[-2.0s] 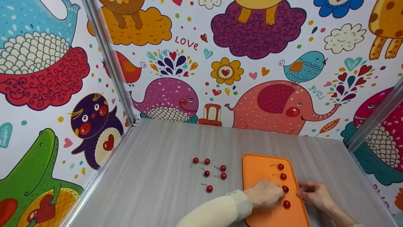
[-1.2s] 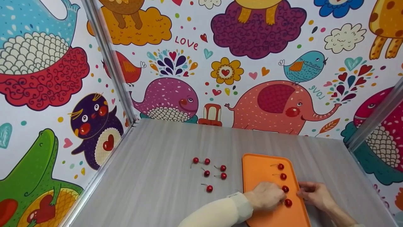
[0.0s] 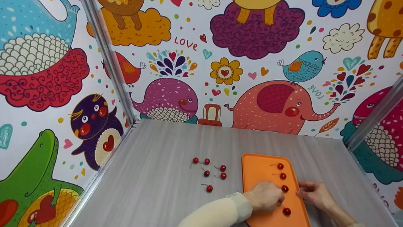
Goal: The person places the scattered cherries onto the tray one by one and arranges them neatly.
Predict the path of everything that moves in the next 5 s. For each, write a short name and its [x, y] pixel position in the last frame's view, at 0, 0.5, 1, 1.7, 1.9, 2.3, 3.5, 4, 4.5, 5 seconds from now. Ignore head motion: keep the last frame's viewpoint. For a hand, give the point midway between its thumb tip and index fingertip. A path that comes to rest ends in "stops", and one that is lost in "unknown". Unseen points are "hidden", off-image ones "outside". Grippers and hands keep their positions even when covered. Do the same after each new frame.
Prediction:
red cherry with stem: [209, 189] [209, 189] [209, 189] [209, 189] [209, 189] [209, 189] [209, 189] [209, 189] [211, 187] [220, 187]
left hand: [279, 207] [282, 208] [282, 209] [280, 199] [268, 189] [244, 176] [203, 184] [206, 189] [205, 188] [213, 189]

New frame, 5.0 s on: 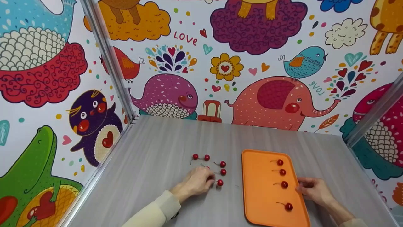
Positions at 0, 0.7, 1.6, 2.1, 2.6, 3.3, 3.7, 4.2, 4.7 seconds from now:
red cherry with stem: [220, 183] [248, 184] [285, 209] [291, 221] stops
left hand: [213, 185] [241, 187] [277, 210] [282, 223] [286, 225] [286, 221] [273, 198] [250, 176] [229, 169]

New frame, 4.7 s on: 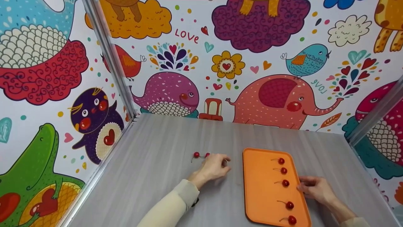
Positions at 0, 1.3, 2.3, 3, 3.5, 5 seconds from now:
red cherry with stem: [196, 154] [196, 154] [198, 153] [209, 148] [222, 147] [255, 155]
left hand: [230, 168] [193, 163] [193, 158] [204, 153] [217, 151] [250, 159]

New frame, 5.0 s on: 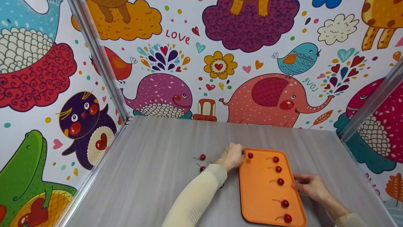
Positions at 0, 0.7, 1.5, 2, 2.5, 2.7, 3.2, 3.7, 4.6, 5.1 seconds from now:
left hand: [245, 159] [245, 160] [245, 159] [245, 159] [246, 156] [245, 154] [233, 156] [218, 157] [195, 161] [198, 162]

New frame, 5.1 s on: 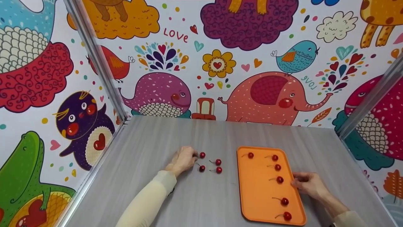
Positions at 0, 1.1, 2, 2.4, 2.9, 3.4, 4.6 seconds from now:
red cherry with stem: [202, 154] [224, 154] [243, 158] [250, 161] [253, 164] stops
left hand: [198, 161] [218, 156] [237, 158] [245, 161] [245, 167] [245, 169] [231, 155]

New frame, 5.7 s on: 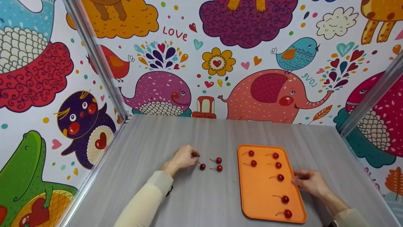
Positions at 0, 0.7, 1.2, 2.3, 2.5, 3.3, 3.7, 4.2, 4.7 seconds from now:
dark red cherry with stem: [203, 166] [203, 166] [203, 166] [204, 161] [208, 160] [233, 165] [247, 170] [255, 172] [257, 175]
left hand: [199, 161] [198, 165] [196, 163] [198, 166] [200, 165] [225, 169] [238, 174] [247, 176] [248, 177]

